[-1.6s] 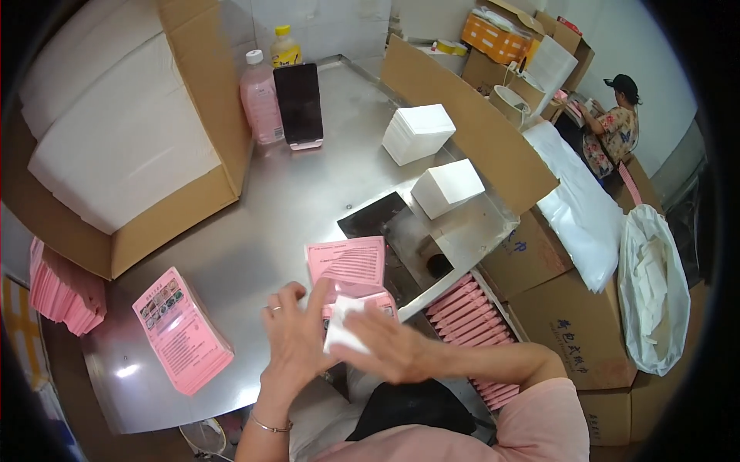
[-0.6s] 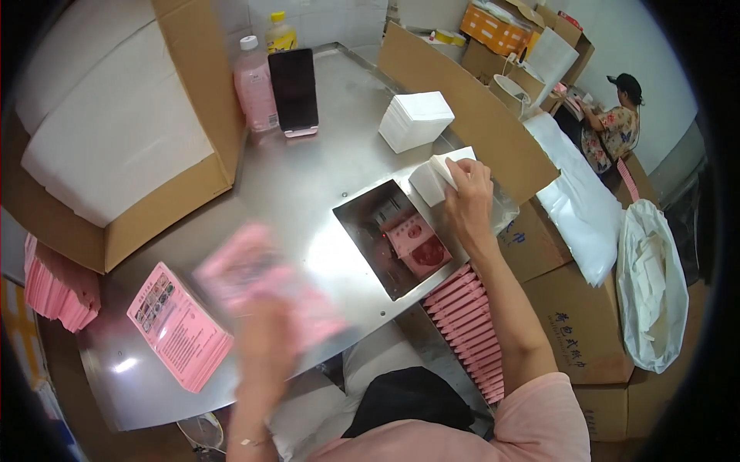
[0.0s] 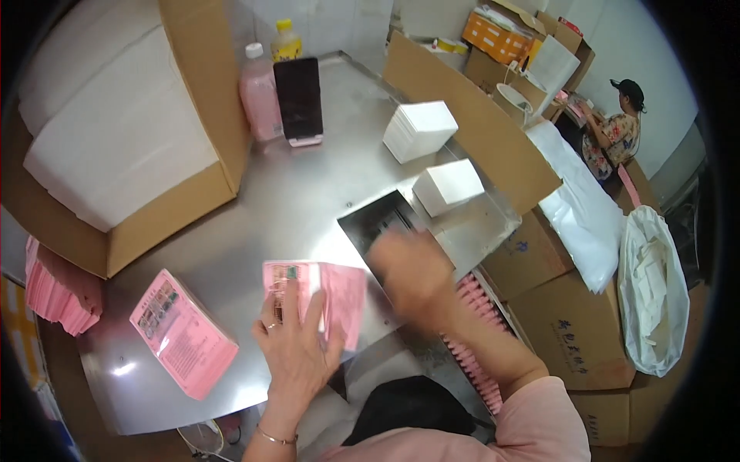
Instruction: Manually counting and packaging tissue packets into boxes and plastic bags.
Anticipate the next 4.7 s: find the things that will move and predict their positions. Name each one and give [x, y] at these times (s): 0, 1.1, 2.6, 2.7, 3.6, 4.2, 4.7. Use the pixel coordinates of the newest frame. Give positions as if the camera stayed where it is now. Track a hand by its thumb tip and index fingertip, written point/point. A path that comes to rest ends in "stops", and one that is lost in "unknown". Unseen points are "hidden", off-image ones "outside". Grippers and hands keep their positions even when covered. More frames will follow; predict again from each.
pink printed tissue pouch: [314, 300] [338, 258] hidden hidden hidden hidden hidden
pink printed tissue pouch: [182, 331] [182, 331] [325, 289] [333, 286] [366, 259] [417, 243] hidden
pink printed tissue pouch: hidden hidden [185, 336] [185, 336] [185, 336] [193, 317] [348, 295]
left hand: [335, 326]/[318, 291] [352, 334]/[341, 282] [342, 322]/[314, 284] [346, 314]/[318, 279] [344, 340]/[332, 291] [205, 338]/[200, 325] [353, 325]/[347, 314]
right hand: [390, 273]/[388, 256] [349, 281]/[347, 268] [414, 225]/[415, 200] [436, 198]/[443, 185] [368, 264]/[371, 256] [436, 198]/[438, 190] [444, 198]/[442, 188]

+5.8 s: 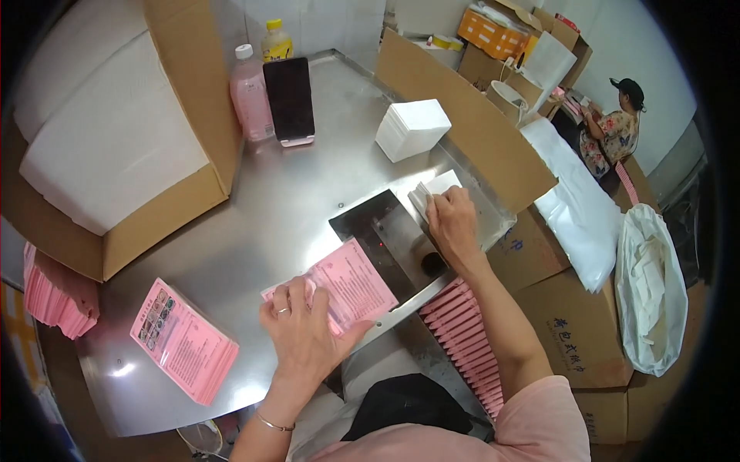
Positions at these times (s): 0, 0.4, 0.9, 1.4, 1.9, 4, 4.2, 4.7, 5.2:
pink printed tissue pouch: [332, 291] [337, 279] [379, 237] [407, 262] hidden hidden hidden hidden hidden
pink printed tissue pouch: [183, 341] [183, 341] [183, 341] [306, 310] [288, 283] [375, 250] [405, 248] [405, 248] hidden
pink printed tissue pouch: hidden hidden hidden [184, 343] [184, 343] [184, 343] [184, 343] [191, 343] [301, 306]
small bundle of white tissues: [436, 189] [341, 319] hidden hidden hidden hidden hidden hidden hidden
small bundle of white tissues: hidden [434, 203] [434, 203] [410, 226] hidden hidden hidden hidden hidden
left hand: [351, 317]/[325, 289] [342, 335]/[330, 281] [261, 362]/[255, 340] [301, 342]/[299, 316] [325, 320]/[286, 280] [278, 364]/[282, 334] [182, 366]/[174, 346] [183, 359]/[177, 349] [306, 328]/[302, 322]
right hand: [429, 205]/[431, 203] [353, 344]/[333, 326] [394, 260]/[393, 250] [409, 244]/[406, 223] [310, 305]/[301, 290] [387, 259]/[386, 249] [433, 194]/[439, 187] [439, 195]/[442, 188] [449, 195]/[449, 191]

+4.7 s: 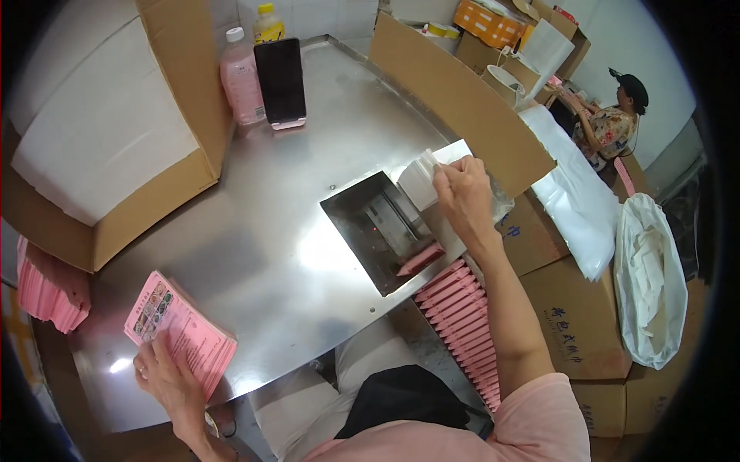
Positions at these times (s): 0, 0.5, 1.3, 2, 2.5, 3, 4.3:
pink printed tissue pouch: [180, 331] [292, 291] [310, 278] [328, 281] [334, 270] [379, 233] hidden
pink printed tissue pouch: hidden [180, 339] [180, 339] [180, 339] [180, 339] [180, 339] [321, 247]
small bundle of white tissues: [445, 158] [448, 159] [310, 272] hidden hidden hidden hidden
small bundle of white tissues: hidden hidden hidden [444, 160] [337, 294] hidden hidden
left hand: [173, 349]/[167, 339] [298, 314]/[294, 308] [328, 310]/[303, 272] [343, 306]/[312, 288] [337, 321]/[318, 271] [210, 363]/[199, 350] [344, 306]/[304, 257]
right hand: [436, 176]/[439, 170] [446, 176]/[446, 172] [374, 269]/[374, 252] [443, 176]/[441, 173] [341, 321]/[328, 300] [398, 223]/[396, 209] [321, 292]/[311, 274]

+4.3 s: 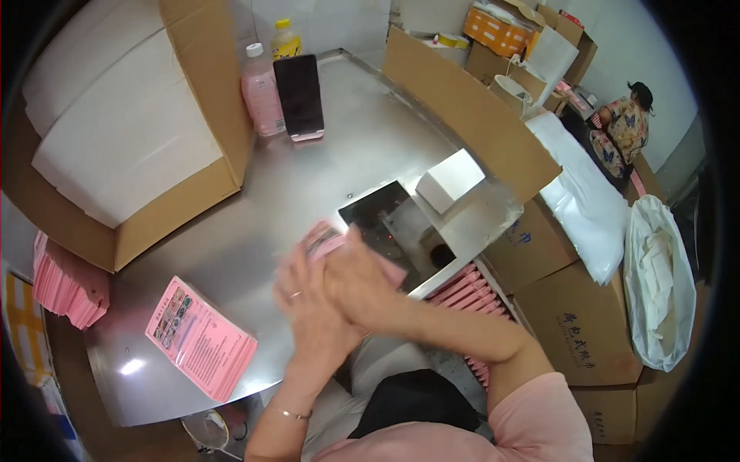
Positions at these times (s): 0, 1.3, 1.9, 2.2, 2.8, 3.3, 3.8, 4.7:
pink printed tissue pouch: [341, 252] [390, 237] [420, 238] [420, 238] hidden hidden hidden hidden
pink printed tissue pouch: [200, 338] [200, 338] [235, 308] [342, 279] [328, 279] [344, 280] [338, 248] [428, 249]
small bundle of white tissues: hidden hidden [453, 171] [346, 322] [324, 283] hidden hidden hidden
left hand: [362, 308]/[325, 260] [312, 346]/[312, 317] [247, 339]/[246, 327] [353, 334]/[333, 285] [350, 308]/[318, 276] [350, 305]/[329, 278] [357, 318]/[339, 258] [196, 349]/[192, 341]
right hand: [340, 295]/[331, 277] [392, 244]/[394, 242] [451, 190]/[448, 175] [364, 330]/[348, 313] [442, 198]/[448, 186] [453, 194]/[449, 180] [347, 272]/[346, 261] [444, 200]/[445, 189]

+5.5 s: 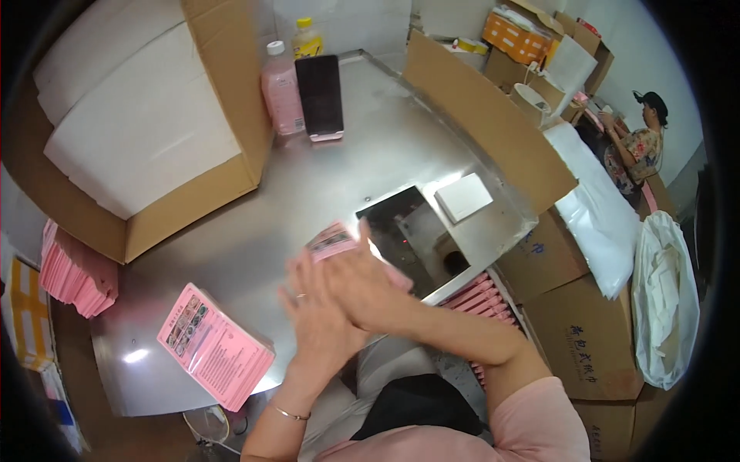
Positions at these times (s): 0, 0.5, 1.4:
pink printed tissue pouch: [345, 252] [338, 284] [353, 285]
left hand: [366, 315]/[331, 263] [367, 309]/[333, 279] [365, 308]/[341, 282]
right hand: [344, 296]/[334, 277] [458, 208]/[463, 204] [467, 199]/[469, 184]

